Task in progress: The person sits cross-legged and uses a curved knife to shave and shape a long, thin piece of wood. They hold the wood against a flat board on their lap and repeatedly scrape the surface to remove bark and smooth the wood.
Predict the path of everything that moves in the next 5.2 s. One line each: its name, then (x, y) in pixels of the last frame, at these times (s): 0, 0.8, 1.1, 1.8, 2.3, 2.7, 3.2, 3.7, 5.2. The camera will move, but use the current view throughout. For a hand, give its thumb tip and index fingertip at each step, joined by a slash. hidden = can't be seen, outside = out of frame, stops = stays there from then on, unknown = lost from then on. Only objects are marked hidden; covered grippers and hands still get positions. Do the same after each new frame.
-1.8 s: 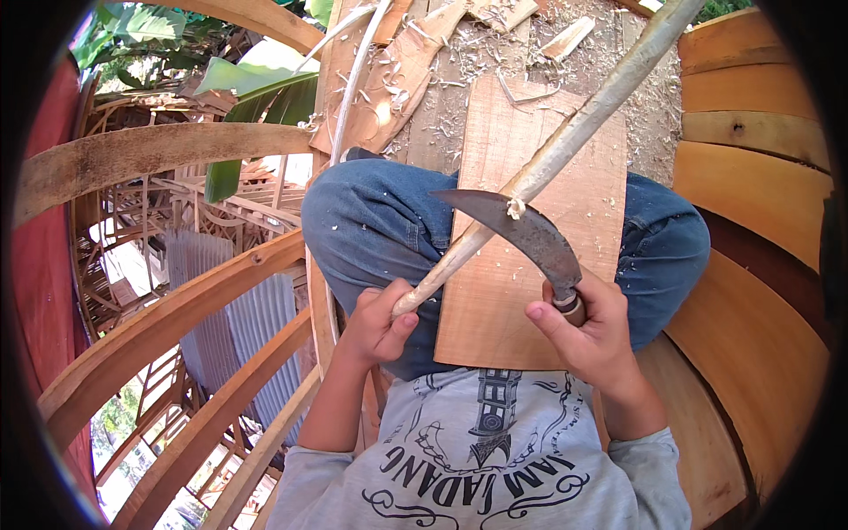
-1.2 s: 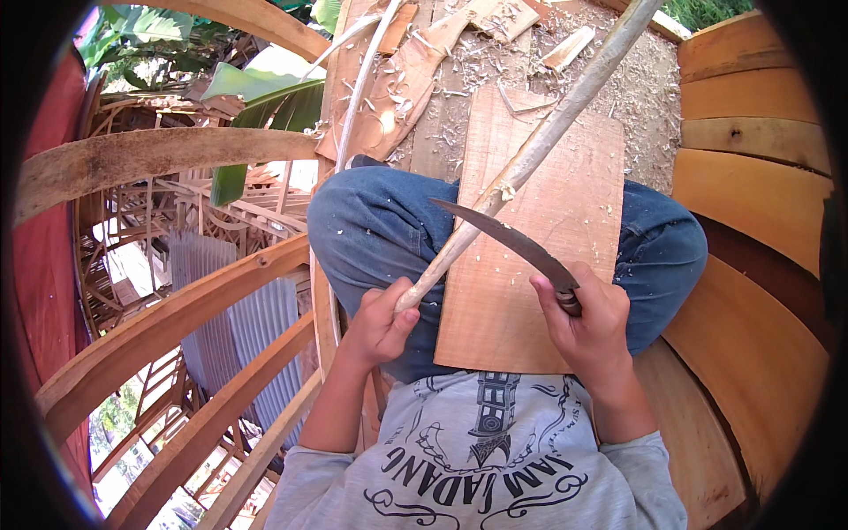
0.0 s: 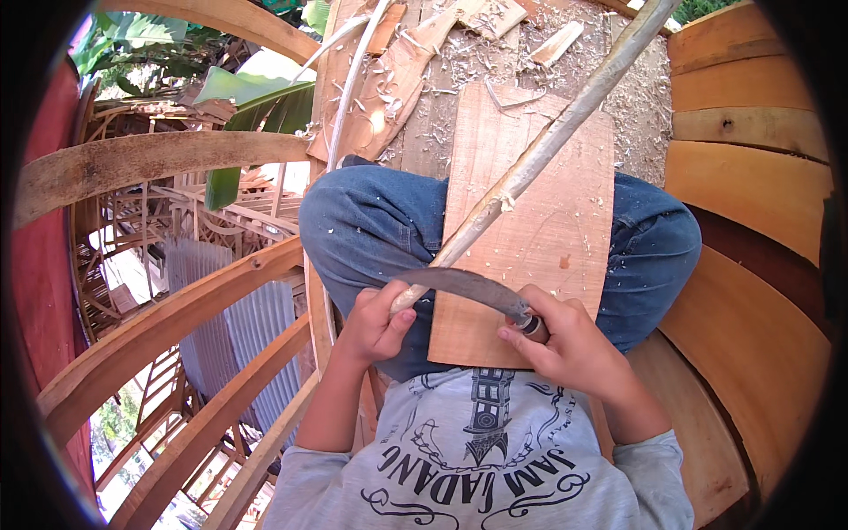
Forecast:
long thin wooden stick: (541, 152) (539, 152) (527, 155) (538, 148) (550, 144) (564, 156) (583, 185) (543, 150) (491, 169)
curved knife: (480, 289) (520, 215) (521, 242) (495, 257) (512, 252) (519, 241) (689, 146) (510, 235) (546, 149)
left hand: (417, 309)/(407, 307) (418, 309)/(407, 307) (414, 308)/(405, 308) (419, 304)/(417, 294) (425, 308)/(414, 293) (433, 307)/(416, 294) (434, 308)/(419, 293) (430, 296)/(420, 291) (415, 293)/(410, 298)
right hand: (515, 317)/(527, 310) (521, 298)/(524, 294) (538, 293)/(554, 299) (508, 306)/(531, 298) (516, 276)/(562, 279) (522, 263)/(579, 264) (668, 179)/(665, 219) (516, 257)/(566, 259) (572, 157)/(611, 191)

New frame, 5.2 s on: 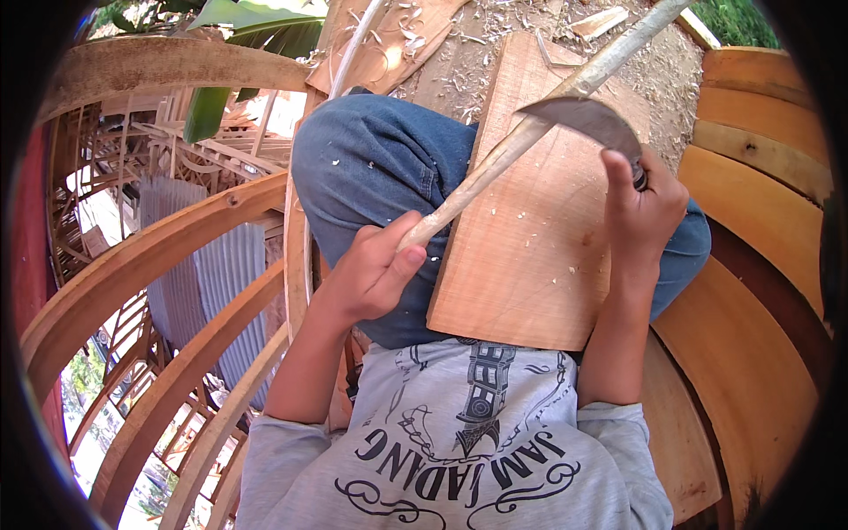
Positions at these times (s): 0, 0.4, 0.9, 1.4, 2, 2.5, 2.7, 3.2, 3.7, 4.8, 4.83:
long thin wooden stick: (537, 126) (517, 109) (522, 142) (526, 149) (538, 157) (543, 139) (478, 138) (480, 125) (474, 141) (505, 141) (502, 140)
curved knife: (596, 121) (622, 138) (578, 123) (586, 135) (587, 146) (616, 179) (609, 169) (515, 149) (552, 133) (694, 92) (693, 93)
left hand: (429, 252)/(416, 256) (420, 243)/(406, 258) (435, 248)/(421, 244) (439, 252)/(426, 245) (448, 251)/(433, 244) (395, 269)/(376, 277) (352, 281)/(339, 294) (351, 267)/(344, 285) (347, 258)/(341, 287) (359, 256)/(351, 288) (359, 257)/(350, 289)
right hand: (628, 136)/(650, 181) (626, 165)/(641, 203) (570, 166)/(609, 192) (575, 187)/(613, 206) (597, 178)/(634, 200) (614, 206)/(633, 224) (612, 198)/(622, 220) (533, 183)/(564, 204) (582, 163)/(601, 191) (685, 121)/(688, 162) (685, 124)/(688, 165)

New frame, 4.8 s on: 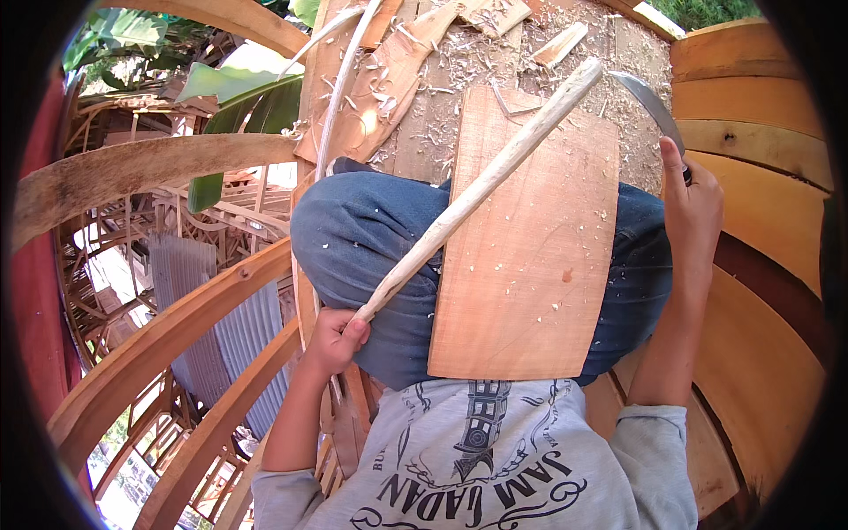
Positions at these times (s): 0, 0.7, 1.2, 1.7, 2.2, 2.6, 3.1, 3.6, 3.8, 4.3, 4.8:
long thin wooden stick: (480, 189) (482, 192) (489, 190) (510, 208) (508, 214) (481, 219) (481, 211) (469, 191) (463, 186) (460, 187) (462, 177)
curved knife: (655, 106) (577, 124) (571, 149) (674, 139) (551, 204) (515, 206) (491, 192) (504, 171) (491, 149) (472, 158) (566, 93)
left hand: (362, 317)/(360, 343) (365, 322)/(361, 346) (362, 326)/(356, 353) (360, 321)/(358, 353) (360, 321)/(358, 352) (362, 320)/(360, 350) (364, 319)/(361, 348) (368, 317)/(364, 345) (374, 318)/(366, 342) (386, 315)/(373, 332) (391, 311)/(374, 330)
right hand: (649, 143)/(661, 179) (573, 177)/(611, 203) (592, 182)/(625, 213) (652, 204)/(661, 199) (571, 260)/(562, 256) (564, 241)/(573, 225) (538, 241)/(553, 224) (543, 211)/(565, 220) (519, 190)/(556, 199) (496, 185)/(555, 203) (563, 132)/(604, 165)

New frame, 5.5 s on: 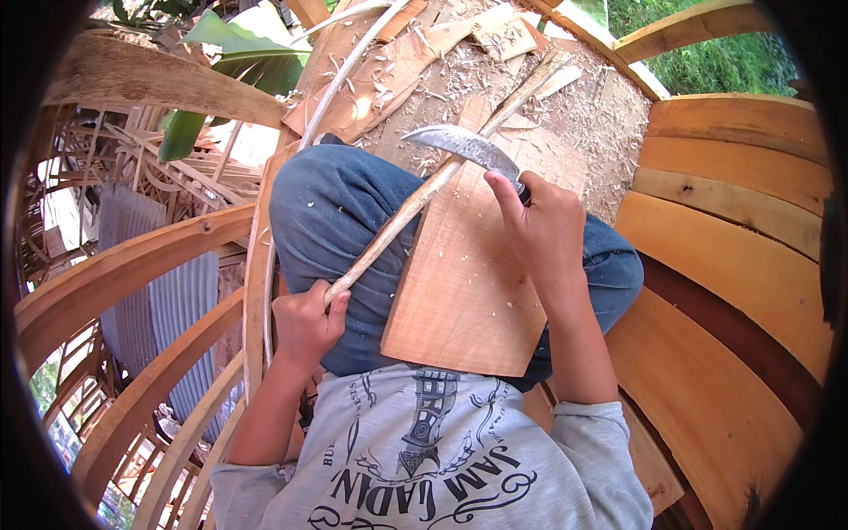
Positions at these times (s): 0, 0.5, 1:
long thin wooden stick: (440, 176) (438, 168) (441, 155)
curved knife: (473, 147) (510, 135) (454, 174)
right hand: (477, 189)/(521, 212) (524, 168)/(546, 202) (479, 197)/(514, 217)

